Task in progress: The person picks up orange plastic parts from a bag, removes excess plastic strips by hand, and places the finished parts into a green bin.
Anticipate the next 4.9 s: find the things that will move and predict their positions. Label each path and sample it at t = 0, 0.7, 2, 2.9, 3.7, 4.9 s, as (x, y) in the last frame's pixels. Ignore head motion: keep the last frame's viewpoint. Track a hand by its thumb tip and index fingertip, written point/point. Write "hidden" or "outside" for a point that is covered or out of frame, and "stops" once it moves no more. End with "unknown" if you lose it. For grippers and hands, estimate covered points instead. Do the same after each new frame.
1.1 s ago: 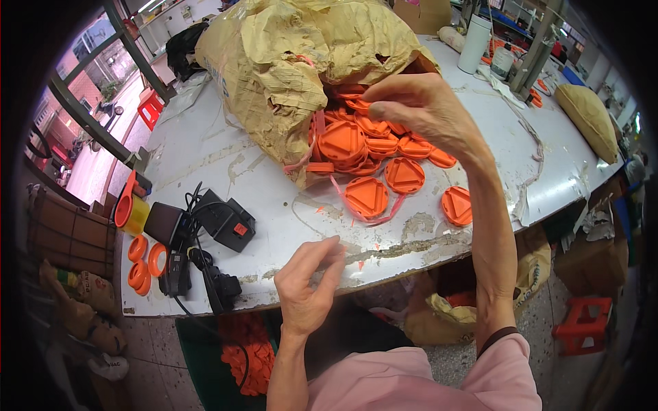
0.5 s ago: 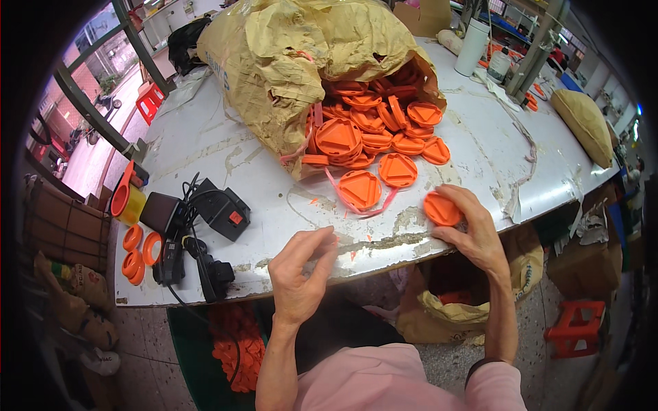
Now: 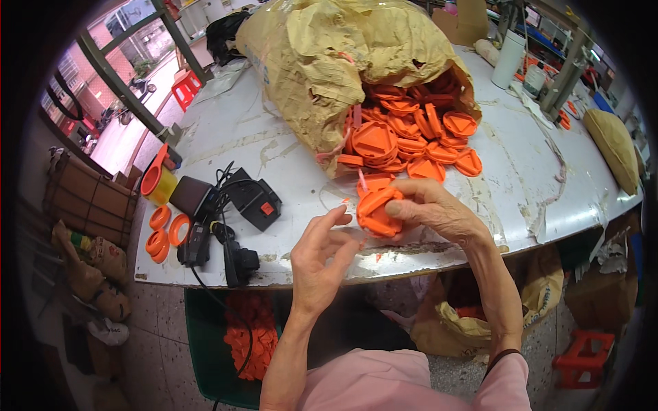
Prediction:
orange round plastic lid: (379, 212) (361, 221) (361, 221) (363, 222) (421, 242) (275, 331)
left hand: (353, 245)/(345, 212) (348, 237)/(341, 208) (354, 243)/(340, 207) (358, 246)/(340, 206) (354, 243)/(342, 206) (299, 341)/(271, 318)
right hand: (389, 205)/(381, 206) (384, 238)/(364, 200) (385, 228)/(368, 203) (385, 227)/(367, 200) (433, 252)/(422, 214) (358, 286)/(349, 252)

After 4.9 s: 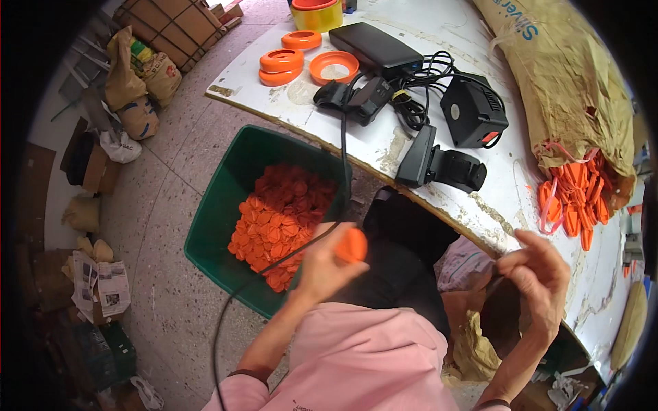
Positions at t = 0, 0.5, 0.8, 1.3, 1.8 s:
orange round plastic lid: (574, 169) (574, 169) (574, 169) (572, 173) (562, 204)
left hand: (362, 269)/(351, 228) (287, 264)/(277, 251) (296, 264)/(287, 245) (390, 287)/(404, 265) (521, 225)/(526, 183)
right hand: (512, 273)/(516, 235) (538, 229)/(537, 214) (554, 220)/(556, 204) (559, 181)/(568, 163) (551, 218)/(549, 188)

